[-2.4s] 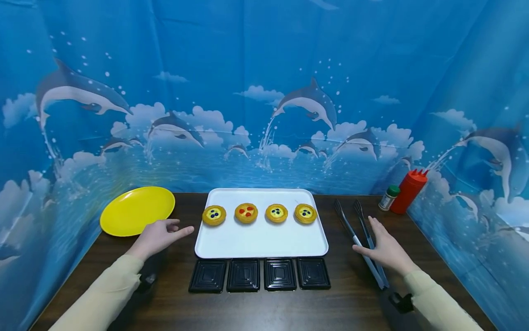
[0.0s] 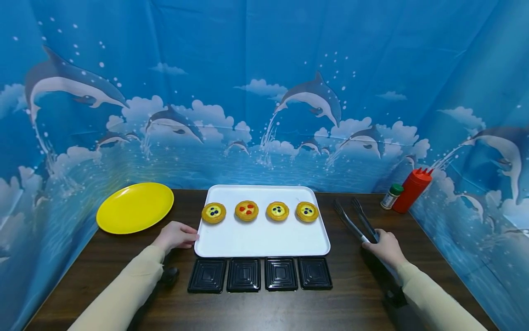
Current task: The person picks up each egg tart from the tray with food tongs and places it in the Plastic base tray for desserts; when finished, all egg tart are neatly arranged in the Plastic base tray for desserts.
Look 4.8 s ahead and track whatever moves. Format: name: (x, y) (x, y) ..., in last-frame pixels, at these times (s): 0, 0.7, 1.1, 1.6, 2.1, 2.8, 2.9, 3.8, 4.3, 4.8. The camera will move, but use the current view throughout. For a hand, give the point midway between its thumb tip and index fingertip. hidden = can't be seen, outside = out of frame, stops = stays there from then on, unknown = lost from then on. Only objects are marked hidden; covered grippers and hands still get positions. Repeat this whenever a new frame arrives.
metal food tongs: (363, 231) (367, 225) (360, 231) (347, 230) (340, 228) (335, 226) (335, 226) (335, 223) (339, 225) (348, 241)
blueberry egg tart: (307, 211) (307, 211) (307, 211) (307, 211) (307, 211) (307, 211) (307, 211) (305, 209) (309, 208) (311, 221)
right hand: (365, 238) (366, 235) (363, 238) (351, 239) (346, 235) (340, 234) (340, 234) (340, 232) (347, 234) (354, 249)

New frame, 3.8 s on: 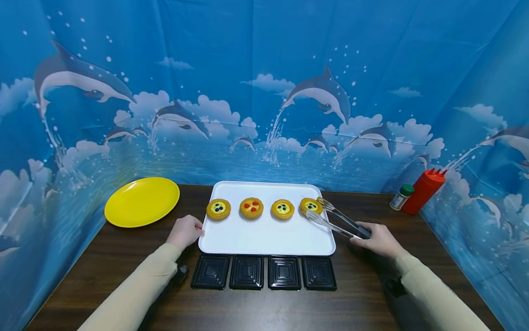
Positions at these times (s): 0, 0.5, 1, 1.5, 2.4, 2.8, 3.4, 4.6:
metal food tongs: (341, 223) (345, 225) (354, 242) (359, 268) (362, 288) (362, 289) (364, 289) (358, 262)
blueberry egg tart: (311, 208) (315, 207) (316, 221) (319, 248) (319, 269) stops
right hand: (346, 232) (353, 235) (360, 251) (368, 278) (372, 298) (372, 298) (374, 298) (368, 270)

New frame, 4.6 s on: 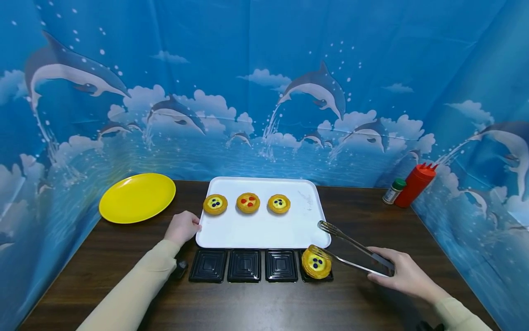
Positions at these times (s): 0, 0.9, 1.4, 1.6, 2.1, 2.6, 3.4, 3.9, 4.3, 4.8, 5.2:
metal food tongs: (353, 255) (324, 217) (313, 213) (312, 213) (307, 212) (309, 214) (319, 222) (326, 241) (331, 258) (326, 266) (323, 269)
blueberry egg tart: (279, 204) (279, 204) (279, 204) (279, 204) (279, 204) (280, 205) (283, 209) (287, 227) (289, 243) (284, 253) (282, 257)
right hand: (362, 262) (332, 225) (321, 220) (319, 220) (315, 219) (317, 220) (326, 229) (335, 249) (339, 266) (336, 274) (333, 275)

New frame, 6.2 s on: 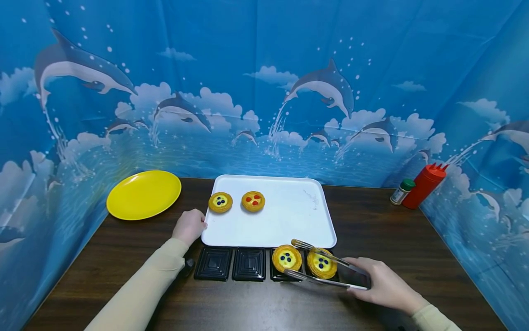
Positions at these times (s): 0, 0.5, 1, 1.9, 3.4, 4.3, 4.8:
metal food tongs: (329, 269) (332, 257) (329, 232) (308, 211) (283, 206) (283, 208) (290, 210)
right hand: (338, 276) (341, 263) (338, 241) (316, 218) (291, 212) (291, 214) (299, 217)

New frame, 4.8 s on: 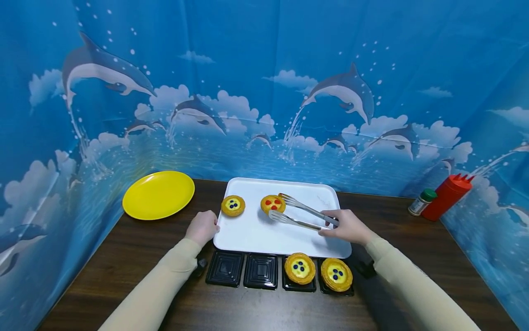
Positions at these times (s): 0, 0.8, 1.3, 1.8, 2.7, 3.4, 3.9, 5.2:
metal food tongs: (304, 216) (317, 237) (314, 254) (310, 271) (298, 293) (296, 291) (295, 291) (312, 252)
strawberry egg tart: (273, 206) (281, 219) (276, 233) (269, 248) (259, 268) stops
right hand: (313, 224) (326, 247) (323, 266) (317, 284) (306, 308) (308, 310) (307, 312) (321, 265)

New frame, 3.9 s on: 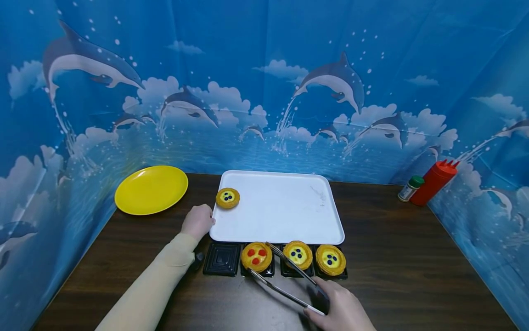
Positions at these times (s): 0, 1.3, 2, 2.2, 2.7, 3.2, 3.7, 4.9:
metal food tongs: (290, 279) (306, 241) (299, 204) (295, 199) (285, 197) (276, 198) (266, 200) (262, 201)
right hand: (302, 298) (315, 253) (308, 213) (305, 208) (293, 203) (284, 202) (274, 203) (270, 204)

